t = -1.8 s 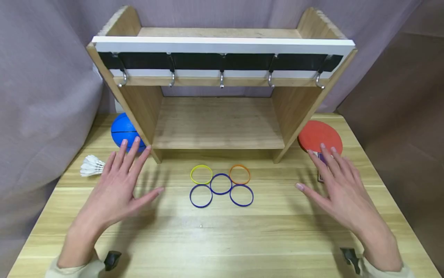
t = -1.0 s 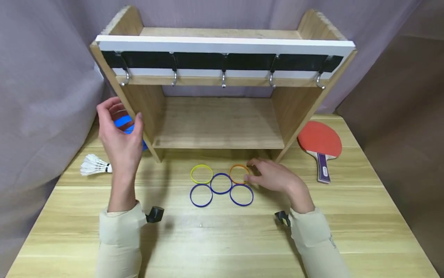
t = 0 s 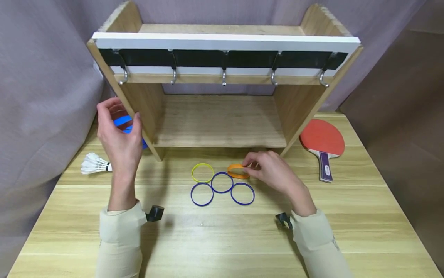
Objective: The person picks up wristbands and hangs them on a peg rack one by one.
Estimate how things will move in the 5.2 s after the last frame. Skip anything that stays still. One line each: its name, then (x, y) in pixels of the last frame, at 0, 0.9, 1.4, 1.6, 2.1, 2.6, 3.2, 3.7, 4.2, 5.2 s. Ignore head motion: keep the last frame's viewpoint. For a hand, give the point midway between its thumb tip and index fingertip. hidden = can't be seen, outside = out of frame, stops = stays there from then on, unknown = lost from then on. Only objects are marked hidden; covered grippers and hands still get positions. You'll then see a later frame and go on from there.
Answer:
orange wristband: (239, 171) (116, 90) (126, 95) (128, 93) (132, 96) stops
blue wristband: (242, 194) (242, 194) (242, 194) (242, 194) (242, 194) (242, 194) (242, 193) (249, 183) (251, 179) (168, 106)
right hand: (251, 169) (156, 102) (159, 95) (160, 97) (182, 108) (248, 179) (254, 184) (258, 177) (260, 176) (203, 112)

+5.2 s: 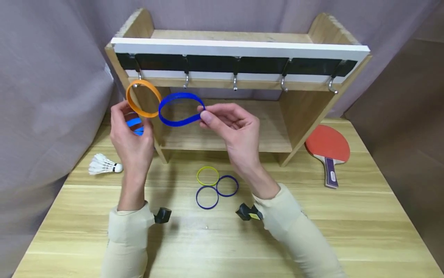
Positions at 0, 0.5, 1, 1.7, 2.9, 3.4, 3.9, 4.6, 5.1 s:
blue wristband: (182, 109) (190, 96) (191, 99) stops
blue wristband: (227, 185) (227, 185) (227, 185) (227, 185) (228, 183) (218, 119) (235, 96) (231, 101) (231, 101)
right hand: (214, 115) (220, 103) (220, 106) (236, 180) (238, 176) (250, 122) (265, 102) (269, 107) (226, 169)

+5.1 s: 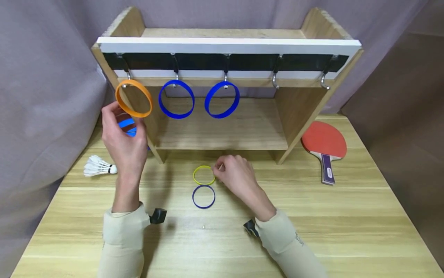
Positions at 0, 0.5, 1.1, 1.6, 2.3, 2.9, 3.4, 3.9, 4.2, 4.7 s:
yellow wristband: (204, 175) (209, 176) (206, 176) (204, 165) (274, 97) (273, 99) stops
right hand: (221, 168) (226, 171) (218, 169) (228, 154) (306, 100) (302, 104) (300, 106) (230, 169) (217, 188) (217, 181)

